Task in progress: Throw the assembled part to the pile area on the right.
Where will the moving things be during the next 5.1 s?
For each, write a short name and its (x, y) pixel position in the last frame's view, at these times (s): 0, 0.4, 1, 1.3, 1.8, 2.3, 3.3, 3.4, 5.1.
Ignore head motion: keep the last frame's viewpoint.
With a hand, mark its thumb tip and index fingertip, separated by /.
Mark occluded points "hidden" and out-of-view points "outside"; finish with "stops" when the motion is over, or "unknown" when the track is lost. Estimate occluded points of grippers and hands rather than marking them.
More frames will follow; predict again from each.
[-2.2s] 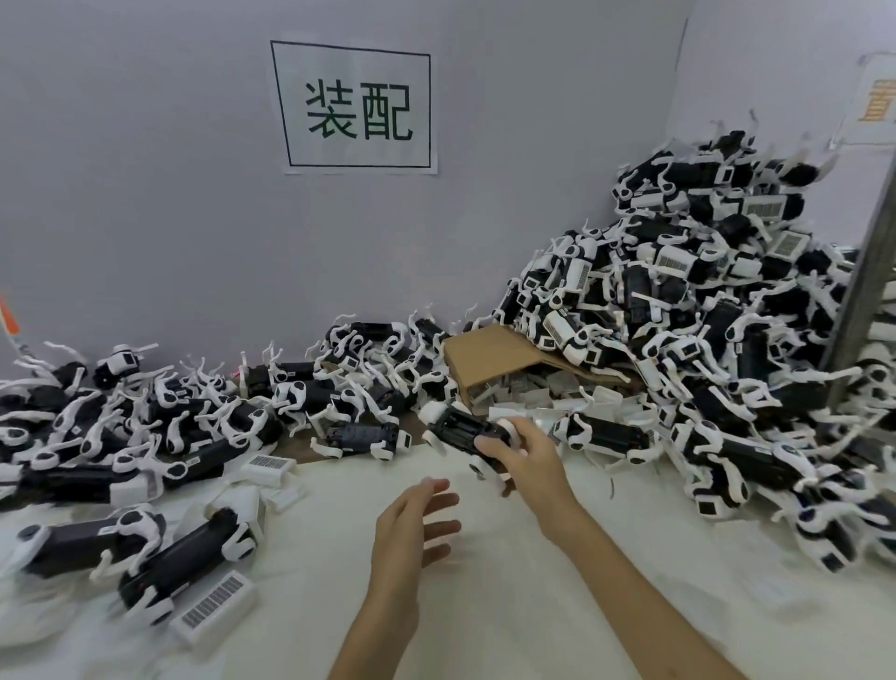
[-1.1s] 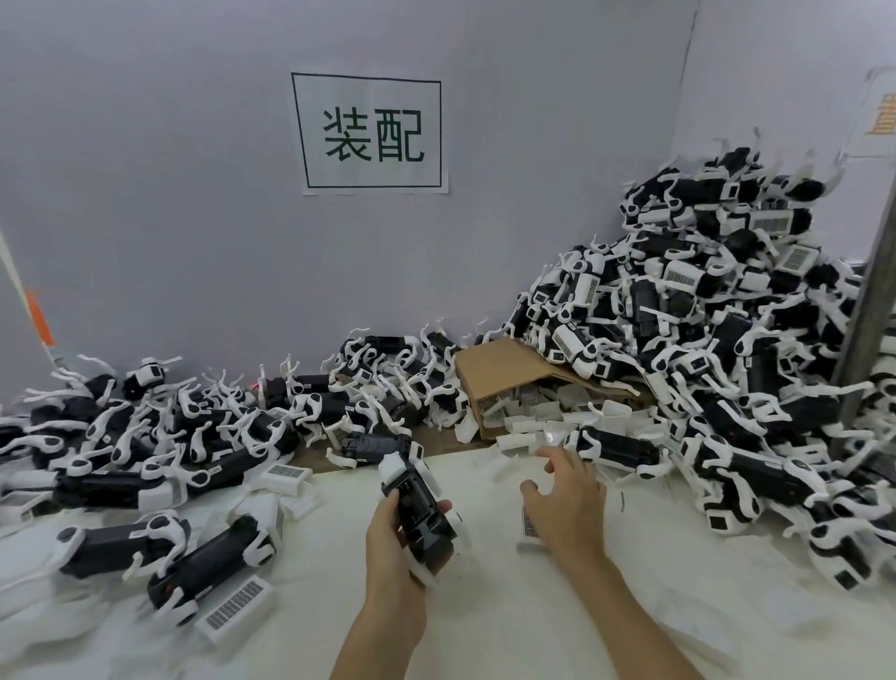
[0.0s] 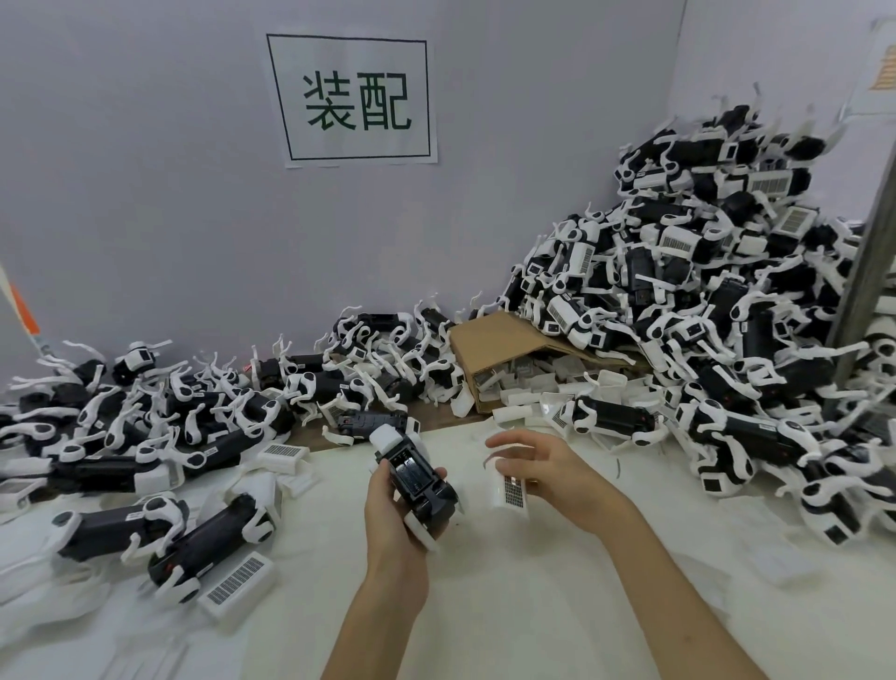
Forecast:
black and white robot dog body: (416, 481) (428, 469) (458, 481) (456, 480) (449, 482) (441, 477) (427, 478) (426, 478) (441, 455)
white cover with grille: (511, 489) (503, 469) (481, 469) (461, 471) (455, 470) (463, 454) (429, 463) (426, 464) (433, 432)
left hand: (393, 457)/(421, 450) (406, 444)/(442, 447) (456, 482)/(462, 450) (457, 478)/(461, 450) (456, 474)/(462, 454) (444, 469)/(443, 452) (433, 457)/(436, 452) (430, 457)/(436, 452) (399, 463)/(422, 472)
right hand: (491, 466)/(484, 448) (496, 449)/(481, 432) (487, 453)/(480, 425) (463, 450)/(459, 434) (465, 445)/(451, 444) (459, 447)/(466, 443) (433, 467)/(421, 469) (434, 472)/(418, 471) (445, 439)/(439, 442)

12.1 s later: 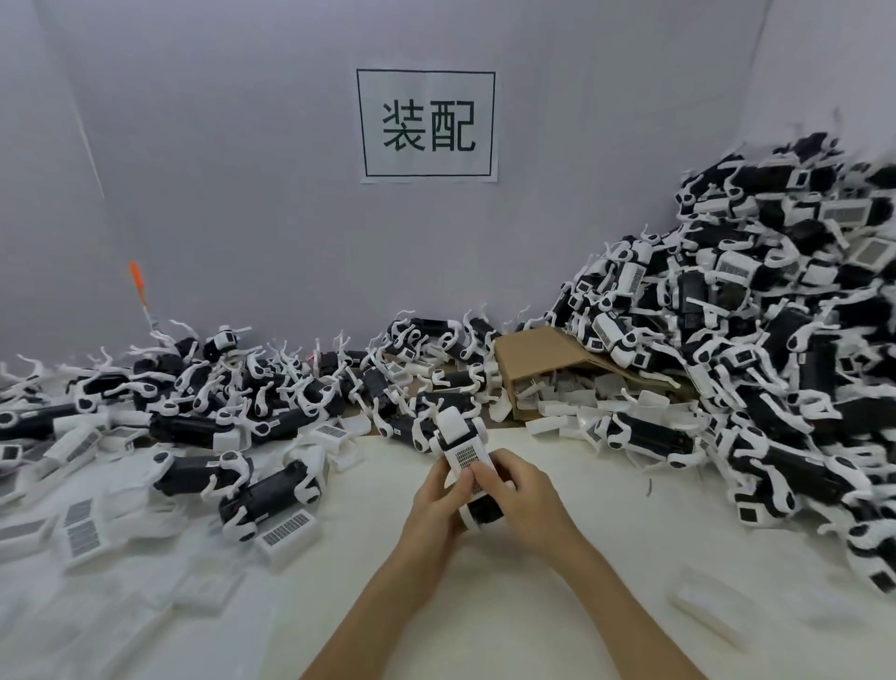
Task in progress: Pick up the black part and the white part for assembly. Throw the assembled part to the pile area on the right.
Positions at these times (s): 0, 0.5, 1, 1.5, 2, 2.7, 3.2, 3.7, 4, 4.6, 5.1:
black and white robot dog body: (466, 467) (480, 472) (456, 470) (467, 475) (484, 481) outside hidden hidden hidden hidden hidden
white cover with grille: (468, 461) (480, 477) (452, 482) (465, 486) (486, 485) outside hidden hidden hidden hidden hidden
black and white robot dog body: (403, 428) (403, 428) (403, 428) (403, 428) (403, 428) (403, 428) (403, 428) (403, 428) (403, 428) (446, 464) (441, 463)
white plastic cover: (715, 608) (715, 608) (715, 608) (715, 608) (715, 608) (715, 608) (715, 608) (715, 608) (715, 608) (715, 608) (673, 584)
right hand: (471, 462)/(474, 482) (482, 448)/(466, 462) (478, 465)/(501, 417) (495, 446)/(485, 438) (507, 450)/(490, 439) (703, 104)/(711, 108) (497, 434)/(514, 401) (521, 441)/(538, 398) (423, 449)/(459, 384) (427, 464)/(430, 438) (651, 584)/(663, 490)

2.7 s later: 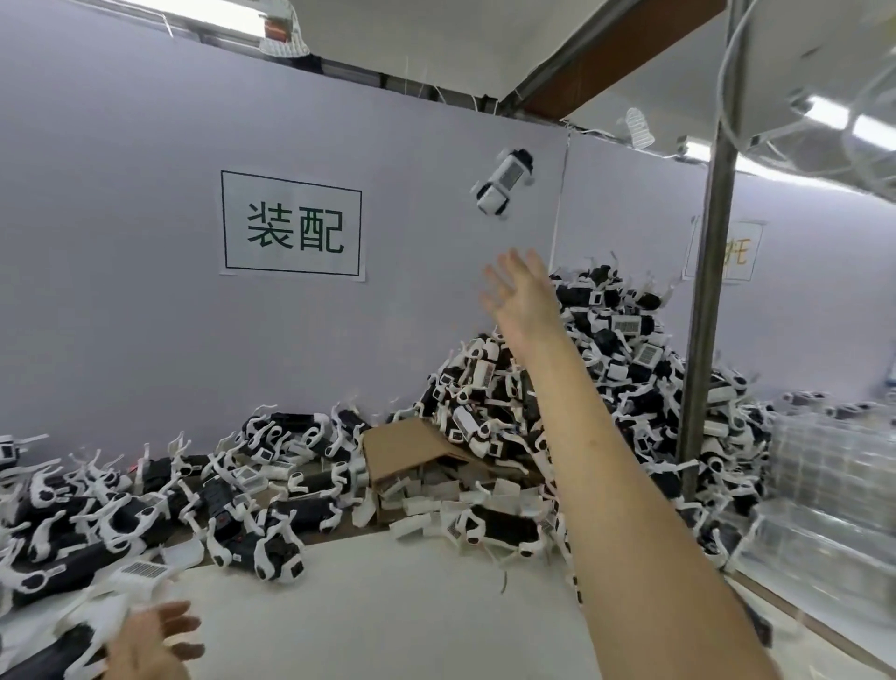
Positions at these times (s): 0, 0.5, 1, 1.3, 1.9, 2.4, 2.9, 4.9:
black and white robot dog body: (259, 552) (259, 552) (259, 552) (259, 552) (289, 596) (278, 599) (269, 593) (302, 613)
white plastic cover: outside outside outside outside outside outside (490, 675) hidden
left hand: (174, 599)/(190, 620) (229, 614)/(244, 618) (266, 610)/(259, 590) (267, 615)/(258, 581) (281, 622)/(261, 555) (301, 599)/(279, 632) (290, 594)/(278, 625) (325, 610)/(299, 599)
right hand: (506, 254)/(516, 254) (351, 548)/(373, 506) (379, 551)/(398, 500) (265, 578)/(315, 492) (262, 602)/(270, 567) outside/(505, 590) outside/(461, 649) (469, 610)/(457, 558)

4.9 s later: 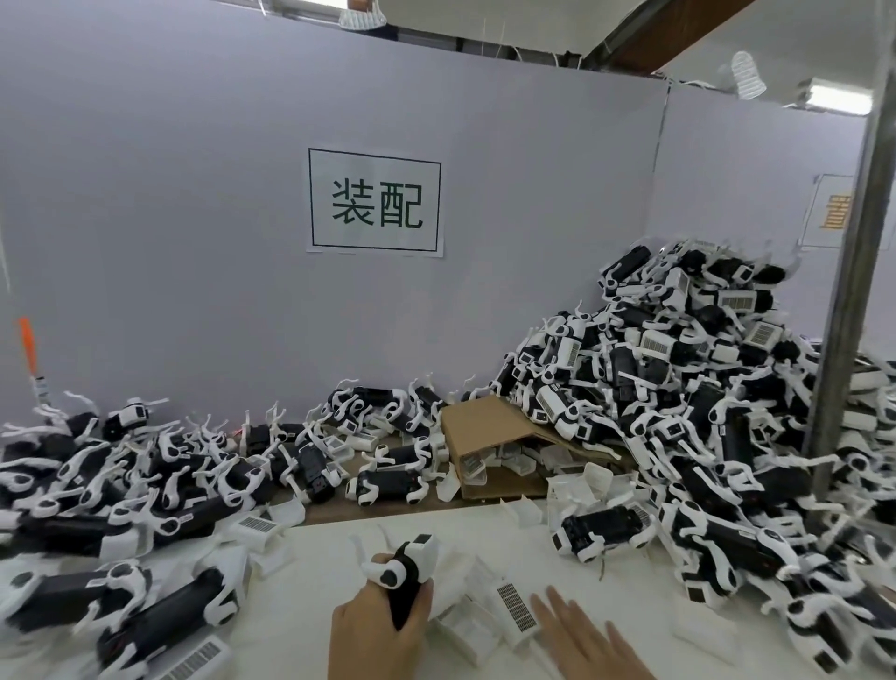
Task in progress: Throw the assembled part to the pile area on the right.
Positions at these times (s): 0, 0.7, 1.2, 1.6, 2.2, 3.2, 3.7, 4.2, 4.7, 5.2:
black and white robot dog body: (405, 579) (364, 566) (356, 567) (401, 553) (425, 559) (440, 571) (438, 571) (454, 580) (455, 593) (448, 590)
white cover with grille: (512, 610) (493, 573) (480, 548) (478, 537) (464, 571) (453, 565) (448, 559) (461, 573) (454, 591) (446, 590)
left hand: (426, 578)/(404, 566) (391, 561)/(377, 568) (325, 532)/(366, 534) (403, 554)/(411, 541) (420, 548)/(430, 548) (436, 564)/(441, 554) (432, 561)/(446, 562) (446, 571)/(466, 568) (476, 613)/(469, 570) (472, 605)/(468, 566)
right hand: (579, 596)/(564, 541) (421, 589)/(433, 534) (456, 546)/(473, 508) (474, 528)/(461, 536) (459, 557)/(463, 535) (460, 557)/(453, 562) (460, 558)/(452, 557) (461, 549)/(431, 561) (449, 565)/(428, 576) (441, 562)/(433, 592)

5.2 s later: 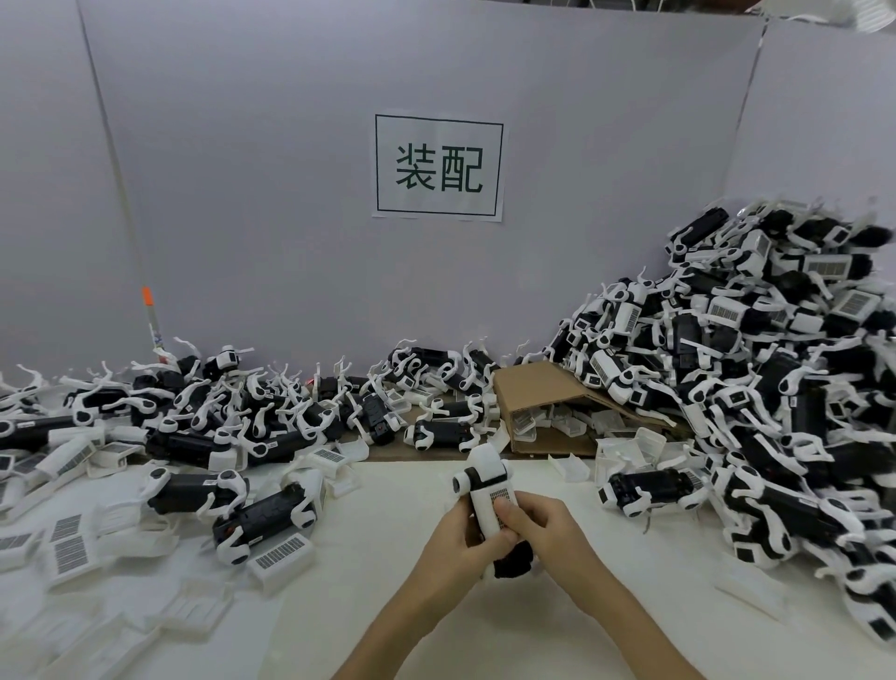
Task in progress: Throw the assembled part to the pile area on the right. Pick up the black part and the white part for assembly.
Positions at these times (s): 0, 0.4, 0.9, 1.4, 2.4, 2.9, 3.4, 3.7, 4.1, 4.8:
black and white robot dog body: (497, 513) (494, 531) (509, 554) (512, 486) hidden hidden hidden hidden hidden hidden
white cover with grille: (496, 509) (494, 530) (511, 549) (522, 470) hidden hidden hidden hidden hidden hidden
black and white robot dog body: (265, 516) (265, 516) (265, 516) (265, 516) (265, 516) (285, 510) (423, 513) (432, 504) (451, 492) (453, 500)
white cover with grille: hidden hidden hidden hidden hidden (525, 489) (537, 495) (517, 500) (488, 508) (480, 505)
left hand: (518, 526)/(515, 496) (510, 503)/(521, 522) (527, 511)/(540, 552) (395, 472)/(426, 501) (412, 475)/(439, 492) (348, 517)/(342, 490) (415, 464)/(422, 462) (385, 459)/(398, 453) (396, 457)/(405, 454) (400, 462)/(409, 457)
right hand: (491, 489)/(483, 518) (515, 484)/(510, 485) (519, 485)/(488, 484) (533, 431)/(509, 444) (507, 498)/(530, 464) (512, 502)/(520, 489) (541, 464)/(509, 458) (521, 480)/(492, 459) (473, 498)/(492, 492) (473, 497)/(483, 494)

